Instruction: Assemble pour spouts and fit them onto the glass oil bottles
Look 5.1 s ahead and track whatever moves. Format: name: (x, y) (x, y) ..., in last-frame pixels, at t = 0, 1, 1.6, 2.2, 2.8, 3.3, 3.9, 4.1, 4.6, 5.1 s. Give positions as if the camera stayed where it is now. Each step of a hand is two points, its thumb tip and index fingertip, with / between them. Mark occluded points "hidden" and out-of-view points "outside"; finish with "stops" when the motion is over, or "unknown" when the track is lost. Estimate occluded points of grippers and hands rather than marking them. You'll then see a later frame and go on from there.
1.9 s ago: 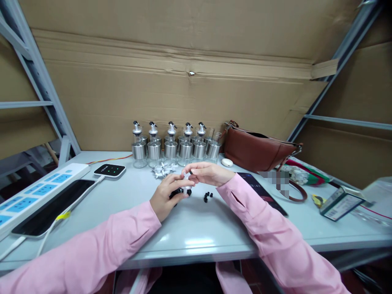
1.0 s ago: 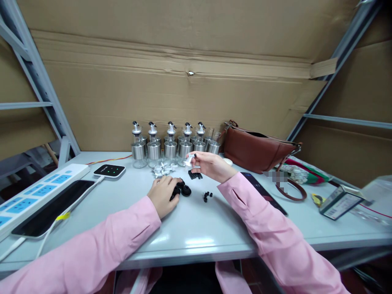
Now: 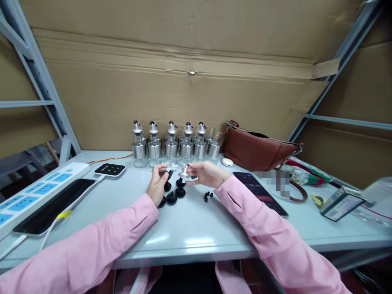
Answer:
silver pour spout: (185, 172) (181, 184) (188, 208) (190, 195) (186, 172) (193, 165) (190, 157) (185, 161) (184, 162) (182, 167)
black spout stopper: (169, 174) (170, 175) (170, 176) (171, 175) (177, 172) (180, 172) (181, 170) (181, 169) (179, 169) (178, 175)
left hand: (166, 173)/(166, 167) (170, 174)/(170, 169) (171, 174)/(171, 170) (170, 175)/(172, 170) (173, 175)/(177, 168) (174, 174)/(177, 170) (175, 174)/(175, 172) (175, 175)/(174, 173) (173, 173)/(171, 170) (174, 182)/(183, 165)
right hand: (187, 166)/(186, 169) (181, 174)/(180, 178) (184, 194)/(182, 199) (188, 180)/(183, 186) (189, 163)/(184, 167) (195, 156)/(191, 161) (195, 151)/(190, 153) (192, 154)/(187, 154) (191, 157)/(186, 156) (189, 161)/(182, 161)

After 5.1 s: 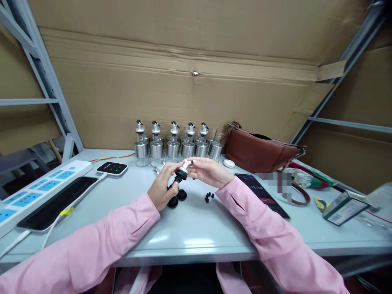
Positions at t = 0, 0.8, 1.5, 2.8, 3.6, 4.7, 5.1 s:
silver pour spout: (184, 167) (177, 164) (177, 164) (179, 169) (180, 167) (178, 176) (177, 176)
left hand: (176, 182)/(185, 165) (174, 177)/(176, 163) (174, 177)/(176, 165) (175, 178)/(180, 169) (175, 175)/(182, 163) (176, 187)/(171, 190) (175, 187)/(171, 191)
right hand: (192, 162)/(185, 161) (182, 175)/(178, 166) (182, 174)/(179, 166) (183, 179)/(184, 172) (183, 176)/(181, 164) (183, 186)/(176, 177) (183, 187)/(176, 178)

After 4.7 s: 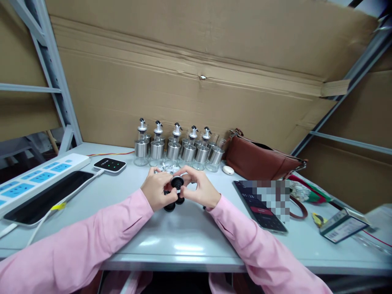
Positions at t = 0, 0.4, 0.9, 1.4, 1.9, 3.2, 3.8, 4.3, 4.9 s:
silver pour spout: (177, 178) (177, 178) (178, 172) (177, 170) (176, 170) (173, 177) stops
black spout stopper: (177, 183) (177, 183) (178, 177) (177, 177) (175, 176) (169, 183) stops
black spout lever: hidden hidden hidden hidden hidden (196, 172) (180, 170) (181, 173) (181, 174)
left hand: (174, 189)/(169, 192) (173, 189)/(169, 193) (174, 183)/(172, 185) (177, 180)/(176, 172) (174, 179)/(177, 170) (168, 186)/(173, 181) (168, 186)/(176, 170) (167, 187)/(178, 168) (169, 186)/(180, 165)
right hand: (182, 189)/(176, 179) (181, 190)/(176, 180) (182, 185)/(176, 173) (182, 177)/(176, 172) (194, 168)/(185, 163) (198, 171)/(195, 171) (184, 173)/(180, 176) (181, 176)/(182, 171) (181, 176)/(181, 170)

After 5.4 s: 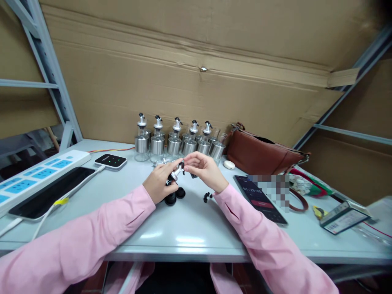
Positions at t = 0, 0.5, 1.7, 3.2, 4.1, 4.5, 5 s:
silver pour spout: (175, 174) (175, 175) (178, 180) (176, 177) hidden hidden (214, 156)
black spout stopper: (170, 180) (171, 180) (172, 186) (172, 184) hidden hidden (211, 157)
black spout lever: (183, 168) (182, 167) (186, 176) (182, 172) (222, 144) (226, 144) hidden
glass oil bottle with steel sleeve: (217, 150) (217, 150) (217, 150) (217, 150) (216, 151) (220, 157) (199, 177)
left hand: (171, 181)/(182, 161) (172, 182)/(181, 163) (172, 190)/(185, 166) (172, 186)/(179, 164) (179, 193)/(184, 190) (171, 192)/(173, 193) (172, 195)/(171, 190)
right hand: (183, 169)/(184, 162) (185, 170)/(182, 164) (186, 182)/(177, 174) (182, 173)/(175, 173) (221, 145)/(222, 132) (223, 144)/(223, 137) (206, 151)/(207, 149)

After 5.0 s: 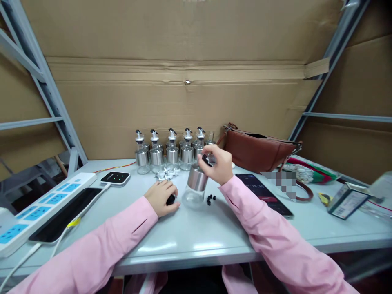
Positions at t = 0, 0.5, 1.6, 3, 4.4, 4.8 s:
silver pour spout: (208, 159) (205, 172) (193, 161) (192, 167) (226, 141) (226, 141)
black spout stopper: (205, 161) (199, 174) (191, 169) (190, 175) (225, 147) (225, 147)
black spout lever: hidden hidden (196, 152) (192, 162) (227, 134) (228, 134)
glass oil bottle with steel sleeve: (197, 181) (188, 197) (189, 198) (189, 198) (220, 165) (220, 164)
left hand: (177, 203)/(175, 197) (185, 220)/(181, 194) (193, 216)/(189, 190) (193, 216)/(189, 191) (187, 203)/(189, 185) (187, 203)/(191, 188)
right hand: (200, 156)/(201, 154) (191, 169)/(193, 172) (194, 157)/(196, 145) (187, 169)/(192, 159) (219, 145)/(222, 141) (213, 155)/(229, 138)

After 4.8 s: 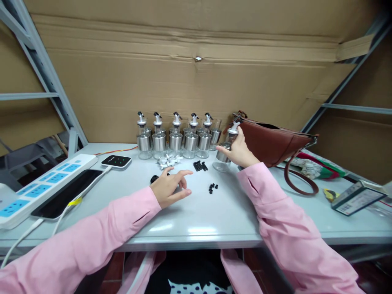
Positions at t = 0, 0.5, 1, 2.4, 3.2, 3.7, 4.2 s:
silver pour spout: (234, 129) (226, 122) stops
black spout stopper: (232, 136) (224, 128) stops
black spout lever: (237, 121) (229, 117) stops
glass oil bottle with steel sleeve: (225, 153) (219, 143) stops
silver pour spout: hidden hidden hidden (168, 168) (182, 168) (185, 172) (186, 171)
left hand: (189, 191)/(193, 176) (190, 191)/(193, 184) (189, 191)/(192, 186) (170, 171)/(168, 169) (182, 176)/(176, 178) (185, 182)/(186, 174) (184, 181)/(186, 173)
right hand: (217, 144)/(237, 127) (221, 151)/(225, 145) (217, 155)/(219, 148) (216, 154)/(218, 150) (188, 162)/(185, 162) (186, 166)/(185, 166) (192, 164)/(190, 163)

